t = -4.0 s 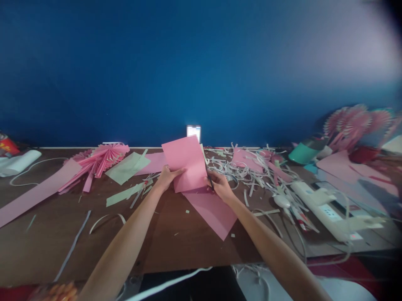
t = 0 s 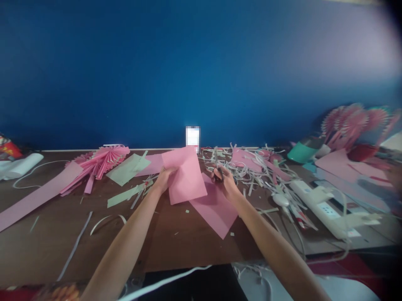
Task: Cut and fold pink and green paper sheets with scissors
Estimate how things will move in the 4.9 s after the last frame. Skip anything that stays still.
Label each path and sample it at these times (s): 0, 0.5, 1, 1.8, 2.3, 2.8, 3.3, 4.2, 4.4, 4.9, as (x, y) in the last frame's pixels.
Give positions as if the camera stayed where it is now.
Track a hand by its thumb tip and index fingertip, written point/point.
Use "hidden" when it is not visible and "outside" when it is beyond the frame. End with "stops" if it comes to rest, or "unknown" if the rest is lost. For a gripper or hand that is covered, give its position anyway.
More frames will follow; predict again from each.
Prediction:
pink paper sheet with green edge strips: (185, 175) (186, 189) (186, 191) (187, 183) (190, 196) (190, 196) (190, 196) (191, 196) (191, 196) (181, 189)
black-handled scissors: (216, 171) (217, 170) (216, 172) (218, 172) (204, 181) (205, 178) (211, 174) (208, 176) (211, 171) (218, 170)
left hand: (178, 168)/(176, 164) (185, 178)/(184, 172) (184, 178)/(183, 171) (183, 175)/(181, 167) (191, 174)/(195, 163) (175, 170)/(179, 164) (175, 170)/(176, 166) (186, 177)/(186, 170) (200, 185)/(197, 184) (198, 191)/(198, 191)
right hand: (216, 170)/(213, 166) (211, 175)/(214, 167) (210, 175)/(213, 168) (214, 174)/(215, 170) (208, 186)/(202, 179) (210, 183)/(204, 175) (214, 179)/(210, 168) (212, 182)/(207, 171) (214, 179)/(211, 169) (219, 174)/(223, 164)

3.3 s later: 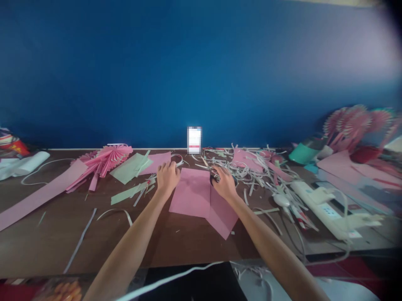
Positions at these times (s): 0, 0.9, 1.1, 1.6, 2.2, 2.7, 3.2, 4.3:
pink paper sheet with green edge strips: (192, 193) (192, 195) (192, 195) (183, 188) (191, 172) (185, 196) stops
black-handled scissors: (212, 173) (210, 175) (213, 171) (220, 169) (224, 169) (218, 171) stops
wide green paper strip: (128, 194) (128, 194) (128, 194) (128, 194) (128, 194) (128, 194) (128, 194) (144, 179)
left hand: (177, 169)/(178, 165) (188, 176)/(188, 169) (201, 184)/(199, 183) (199, 190)/(199, 190) (180, 166)/(181, 164) (176, 180)/(184, 175) (164, 175)/(163, 167) (148, 185)/(146, 184)
right hand: (215, 178)/(211, 167) (213, 182)/(208, 171) (215, 178)/(212, 168) (221, 174)/(225, 163) (220, 170)/(225, 165) (214, 174)/(219, 170) stops

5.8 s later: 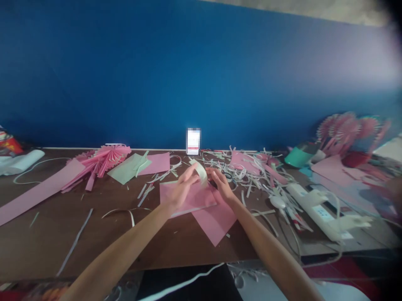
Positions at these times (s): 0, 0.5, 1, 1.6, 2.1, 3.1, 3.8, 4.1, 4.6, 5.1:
pink paper sheet with green edge strips: (188, 197) (185, 196) (176, 194) stops
plain pink paper sheet: (214, 218) (214, 218) (187, 227) (183, 229) stops
wide green paper strip: (200, 171) (213, 176) (206, 173) (207, 177) (202, 183) (211, 179) (211, 191) stops
left hand: (197, 175)/(198, 162) (204, 201)/(206, 192) (197, 197)/(199, 193) (195, 197)/(196, 189) (194, 197)/(196, 187) (194, 195)/(196, 187) stops
right hand: (214, 173)/(207, 171) (212, 173)/(213, 178) (210, 179)/(210, 183) (211, 178)/(214, 184) (204, 184)/(208, 190) (211, 177)/(210, 183) (204, 184)/(207, 192) stops

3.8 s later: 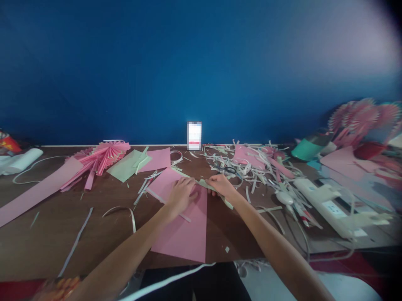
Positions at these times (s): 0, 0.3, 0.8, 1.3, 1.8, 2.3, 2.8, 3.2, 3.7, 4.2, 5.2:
pink paper sheet with green edge strips: (174, 192) (174, 192) (174, 193) (173, 192) (174, 193) (174, 194) (173, 193) (174, 194) (187, 178) (179, 204) (173, 212)
wide green paper strip: (214, 191) (214, 192) (214, 191) (214, 191) (208, 186) (206, 185) (207, 184) (211, 188) (218, 174) (206, 179) (196, 172)
left hand: (198, 192)/(198, 183) (197, 192)/(198, 184) (197, 192)/(199, 184) (197, 191)/(200, 185) (199, 192)/(203, 183) (197, 193)/(203, 185) (195, 191)/(198, 183) (192, 186)/(194, 177) (183, 176)/(181, 165) (197, 180)/(193, 185) (182, 178)/(180, 182)
right hand: (206, 180)/(209, 190) (206, 182)/(209, 190) (206, 182)/(208, 190) (206, 182)/(208, 190) (209, 185)/(211, 182) (214, 187)/(204, 189) (206, 183)/(205, 176) (206, 187)/(205, 186) (214, 173)/(211, 170) (211, 173)/(206, 176) (230, 174)/(229, 162)

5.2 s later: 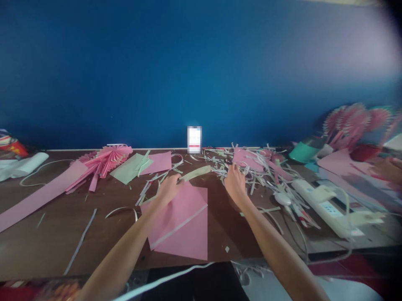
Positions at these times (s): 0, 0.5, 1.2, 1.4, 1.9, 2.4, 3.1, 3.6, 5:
pink paper sheet with green edge strips: (174, 212) (174, 210) (175, 210) (175, 210) (173, 198) (177, 199) (186, 204) (184, 203) (188, 209)
black-handled scissors: hidden (218, 166) (219, 167) (215, 171) (206, 178) (206, 187) (204, 185) stops
wide green paper strip: (196, 173) (192, 170) (195, 168) (193, 166) (182, 165) (182, 166) (191, 170) stops
left hand: (183, 180)/(181, 184) (181, 178)/(180, 181) (180, 177)/(180, 180) (178, 175)/(178, 180) (176, 172)/(175, 177) (180, 171)/(180, 175) (187, 176)/(186, 181) (186, 174)/(186, 179) (189, 176)/(186, 183)
right hand: (229, 176)/(228, 163) (216, 172)/(221, 162) (221, 169)/(212, 164) (219, 170)/(212, 164) (212, 181)/(203, 174) (207, 189)/(204, 188) (203, 188)/(200, 187) (204, 187)/(199, 185) (205, 187)/(199, 183)

